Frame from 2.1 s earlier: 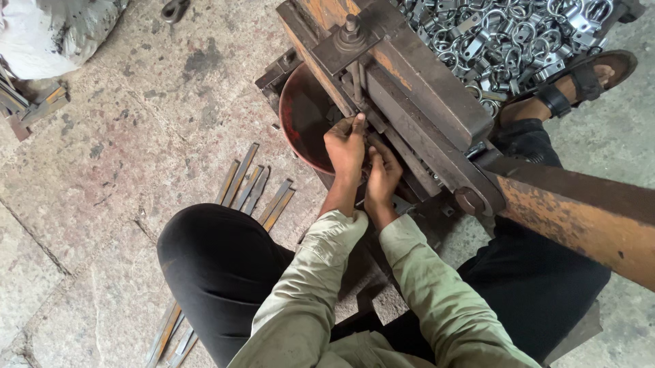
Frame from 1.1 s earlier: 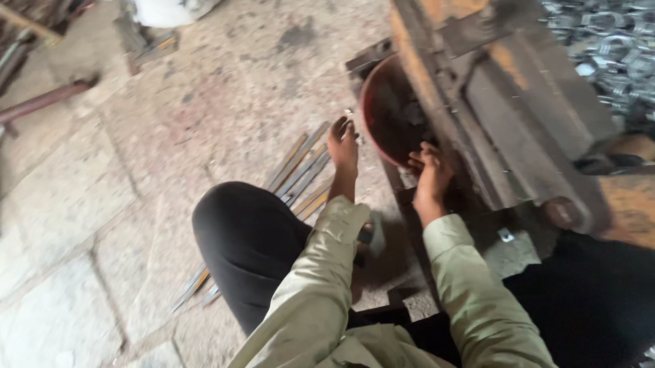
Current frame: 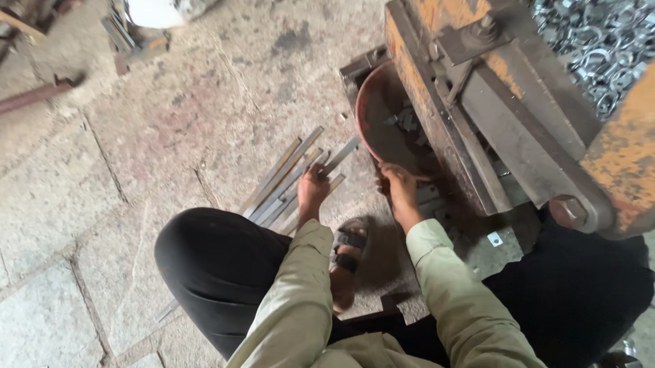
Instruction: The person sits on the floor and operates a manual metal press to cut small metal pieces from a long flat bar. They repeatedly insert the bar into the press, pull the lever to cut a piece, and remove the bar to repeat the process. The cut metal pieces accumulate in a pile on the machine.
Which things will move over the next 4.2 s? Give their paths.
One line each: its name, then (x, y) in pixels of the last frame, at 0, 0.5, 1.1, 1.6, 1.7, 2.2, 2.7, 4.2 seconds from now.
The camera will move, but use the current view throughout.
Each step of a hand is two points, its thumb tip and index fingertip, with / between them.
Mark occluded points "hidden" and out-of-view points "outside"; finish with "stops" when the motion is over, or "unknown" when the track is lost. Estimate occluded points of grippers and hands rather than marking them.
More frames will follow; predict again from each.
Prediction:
long flat metal bar: (268, 217) (333, 270) (341, 248) (308, 149) (313, 137) (351, 149) (353, 131) (265, 74)
left hand: (326, 176)/(323, 167) (397, 191)/(396, 174) (345, 196)/(356, 191) (319, 131)/(315, 117) (319, 125)/(304, 111) (333, 136)/(319, 132) (337, 124)/(326, 119) (322, 77)/(300, 70)
right hand: (386, 168)/(380, 164) (414, 146)/(402, 140) (440, 162)/(430, 141) (458, 162)/(449, 146) (462, 164)/(453, 156) (455, 168)/(448, 158) (456, 166)/(442, 164) (451, 165)/(440, 158)

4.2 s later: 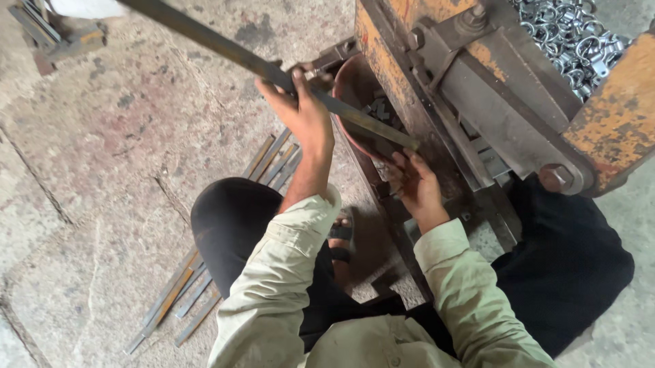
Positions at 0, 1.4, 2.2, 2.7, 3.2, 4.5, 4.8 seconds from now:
long flat metal bar: (256, 65) (250, 103) (238, 114) (238, 113) (249, 101) (287, 111) (324, 134)
left hand: (296, 69)/(272, 61) (285, 92)/(271, 99) (266, 97)/(253, 105) (255, 98)/(244, 103) (278, 98)/(273, 98) (278, 104)/(283, 105) (313, 121)/(309, 119)
right hand: (415, 155)/(404, 148) (416, 119)/(411, 122) (401, 101)/(397, 102) (390, 94)/(390, 94) (414, 121)/(410, 123) (441, 148)/(436, 148) (450, 153)/(444, 153)

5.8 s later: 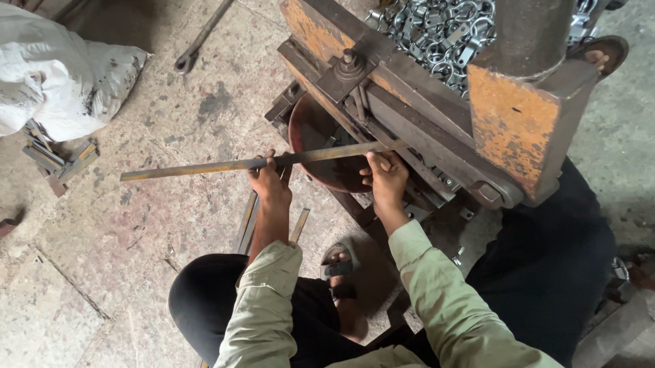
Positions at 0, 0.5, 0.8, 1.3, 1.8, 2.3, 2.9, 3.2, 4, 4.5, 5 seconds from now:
long flat metal bar: (264, 162) (254, 152) (249, 144) (248, 146) (246, 146) (247, 146) (250, 147) (255, 142) (250, 144) (228, 149) (233, 161)
left hand: (270, 161)/(260, 159) (270, 149)/(260, 148) (267, 144)/(259, 143) (264, 144)/(255, 142) (264, 143)/(255, 143) (264, 143)/(256, 144) (268, 142)/(258, 142) (273, 138)/(265, 138) (271, 141)/(261, 140) (264, 148)/(252, 147) (271, 154)/(255, 154)
right hand: (369, 154)/(372, 153) (362, 153)/(367, 152) (359, 150)/(362, 149) (356, 144)/(358, 146) (355, 142)/(358, 143) (355, 142)/(357, 144) (354, 140)/(354, 143) (358, 145)/(359, 144) (349, 155)/(351, 140) (352, 175)/(350, 163) (357, 179)/(361, 161)

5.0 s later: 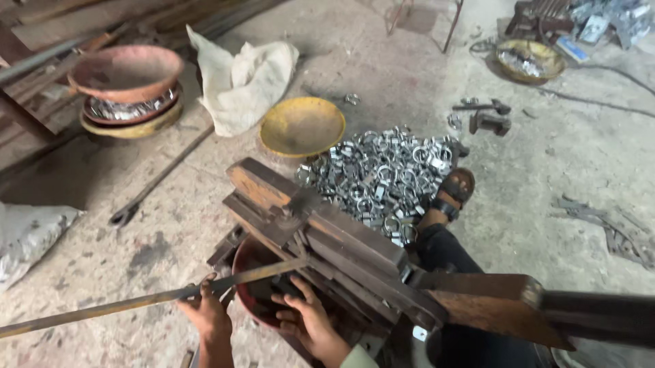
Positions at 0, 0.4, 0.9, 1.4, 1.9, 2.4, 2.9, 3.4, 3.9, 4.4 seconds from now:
long flat metal bar: (164, 296) (212, 305) (247, 328) outside outside outside outside outside outside hidden
left hand: (206, 284)/(189, 285) (230, 300)/(220, 300) (259, 315)/(246, 312) (244, 339)/(247, 312) (258, 344)/(254, 319) (239, 331)/(238, 306) outside outside outside outside
right hand: (292, 297)/(295, 278) (287, 293)/(285, 282) (296, 293)/(290, 291) (293, 287)/(297, 276) (290, 282)/(288, 286) (293, 282)/(291, 284) (294, 293)/(290, 295) (277, 361)/(264, 365) (406, 239)/(403, 230) (321, 310)/(318, 304)

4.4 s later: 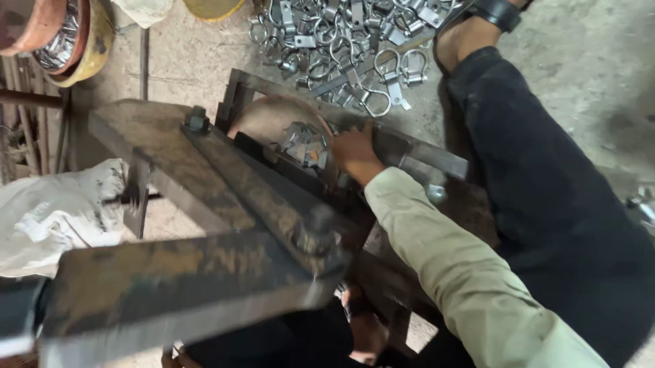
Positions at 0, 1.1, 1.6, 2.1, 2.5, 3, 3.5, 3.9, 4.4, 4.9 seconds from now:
long flat metal bar: hidden (154, 344) (137, 342) (144, 352) (166, 299) (192, 253) (205, 237) (216, 233) (200, 245) (194, 269)
shiny metal bracket with hole: (416, 164) (416, 164) (416, 164) (416, 164) (416, 164) (416, 164) (416, 164) (416, 164) (416, 164) (407, 187)
left hand: (183, 333)/(168, 326) (169, 357)/(151, 350) (160, 364)/(142, 354) (150, 363)/(141, 342) (193, 264)/(196, 250) (220, 238)/(213, 229) (228, 228)/(225, 221) (238, 225)/(235, 214) (245, 211)/(233, 193) (383, 286)/(384, 260)
right hand: (341, 151)/(337, 145) (269, 146)/(265, 141) (268, 148)/(266, 143) (362, 46)/(358, 34) (379, 140)/(380, 128) (400, 141)/(397, 124) (408, 167)/(413, 150) (420, 166)/(414, 159) (411, 176)/(418, 164) (437, 157)/(438, 150)

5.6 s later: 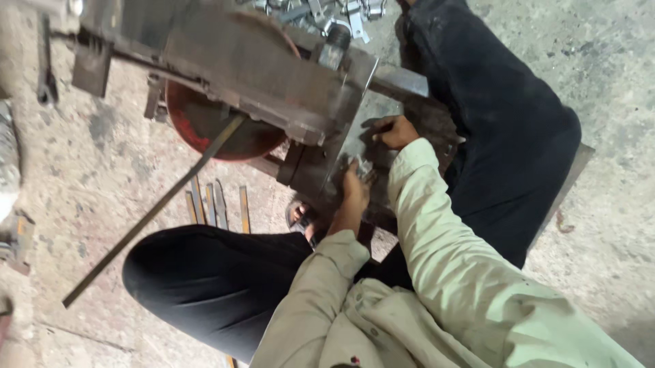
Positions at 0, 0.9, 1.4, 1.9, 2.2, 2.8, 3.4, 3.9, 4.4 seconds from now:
shiny metal bracket with hole: (363, 169) (358, 177) (364, 145) (379, 122) (394, 77) hidden hidden hidden hidden
left hand: (356, 158)/(359, 155) (348, 165)/(359, 166) (342, 134)/(366, 131) (393, 133)/(368, 105) (383, 199)/(377, 174) (361, 207)/(354, 185) (361, 209)/(360, 191) (342, 200)/(342, 184) (242, 153)/(237, 129)
right hand: (375, 137)/(376, 127) (354, 118)/(350, 119) (371, 122)/(363, 115) (375, 103)/(364, 113) (405, 55)/(393, 61) (379, 73)/(375, 73) (316, 72)/(310, 67) (307, 79)/(305, 77) (383, 77)/(378, 78)

